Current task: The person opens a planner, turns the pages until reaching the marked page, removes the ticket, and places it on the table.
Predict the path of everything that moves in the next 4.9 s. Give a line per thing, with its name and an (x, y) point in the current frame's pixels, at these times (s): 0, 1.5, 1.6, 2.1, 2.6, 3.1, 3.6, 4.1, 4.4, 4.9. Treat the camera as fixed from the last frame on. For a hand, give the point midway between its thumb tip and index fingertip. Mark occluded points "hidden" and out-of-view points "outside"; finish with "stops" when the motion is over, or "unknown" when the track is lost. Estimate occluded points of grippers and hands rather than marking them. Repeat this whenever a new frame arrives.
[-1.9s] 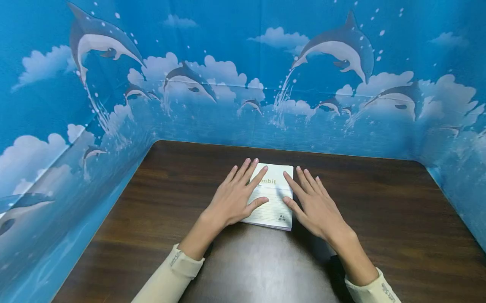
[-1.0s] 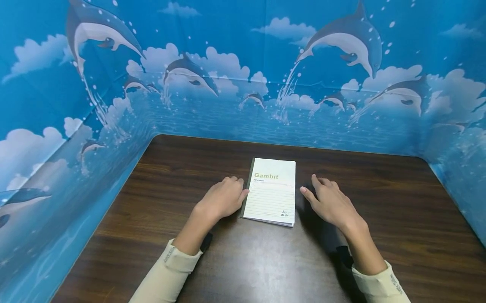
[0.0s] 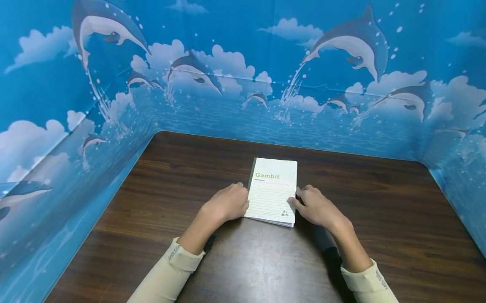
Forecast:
white lined Gambit notebook: (272, 191) (263, 191) (261, 191) (255, 183) (250, 186) stops
left hand: (236, 204) (215, 177) (214, 177) (202, 182) (197, 181) (198, 186) stops
right hand: (286, 196) (244, 168) (237, 167) (208, 172) (201, 182) (202, 182) (234, 176) (275, 178) (281, 178) (278, 177)

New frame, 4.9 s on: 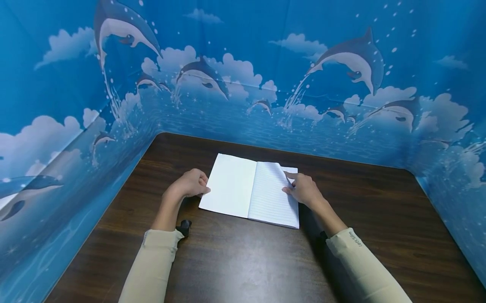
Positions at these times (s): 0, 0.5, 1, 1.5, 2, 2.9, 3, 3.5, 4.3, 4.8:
right hand: (279, 181) (287, 183) (287, 184) (289, 179) (286, 169) (252, 151) (247, 152) (214, 169) (212, 186) (244, 181)

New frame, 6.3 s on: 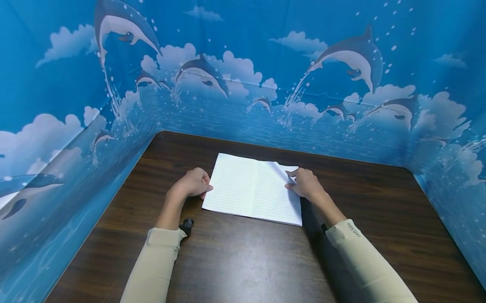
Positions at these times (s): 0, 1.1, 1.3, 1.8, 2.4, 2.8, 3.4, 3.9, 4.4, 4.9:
right hand: (281, 179) (291, 180) (292, 176) (285, 162) (257, 150) (232, 151) (214, 164) (212, 173) (221, 177) (253, 176)

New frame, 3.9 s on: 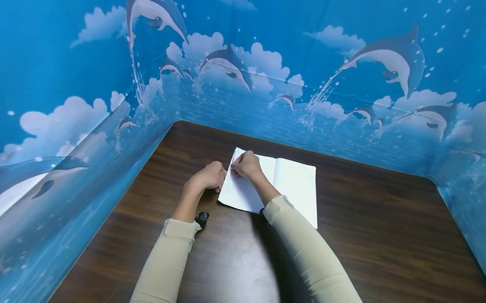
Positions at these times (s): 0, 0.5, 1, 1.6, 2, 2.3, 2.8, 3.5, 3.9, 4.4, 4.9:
right hand: (228, 168) (237, 172) (268, 174) (299, 178) (299, 178) (298, 178) (305, 181) (309, 178) (308, 169) (294, 152) (266, 144)

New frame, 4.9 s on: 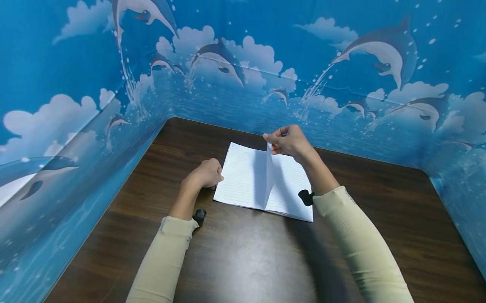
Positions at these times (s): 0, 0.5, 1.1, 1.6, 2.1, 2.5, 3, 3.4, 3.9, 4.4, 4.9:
right hand: (261, 139) (232, 147) (223, 161) (235, 166) (276, 166) (295, 169) (297, 171) (295, 173) (301, 175) (304, 170) (298, 157)

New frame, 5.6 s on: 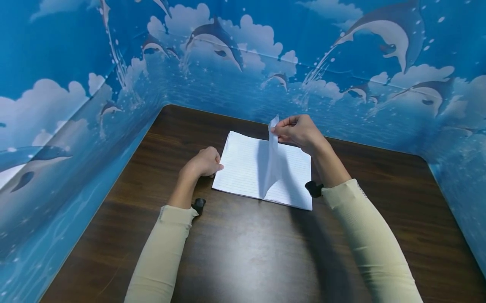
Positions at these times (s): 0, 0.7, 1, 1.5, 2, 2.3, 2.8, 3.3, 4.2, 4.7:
right hand: (268, 130) (232, 136) (224, 145) (222, 151) (246, 154) (271, 155) (296, 160) (293, 159) (302, 164) (303, 163)

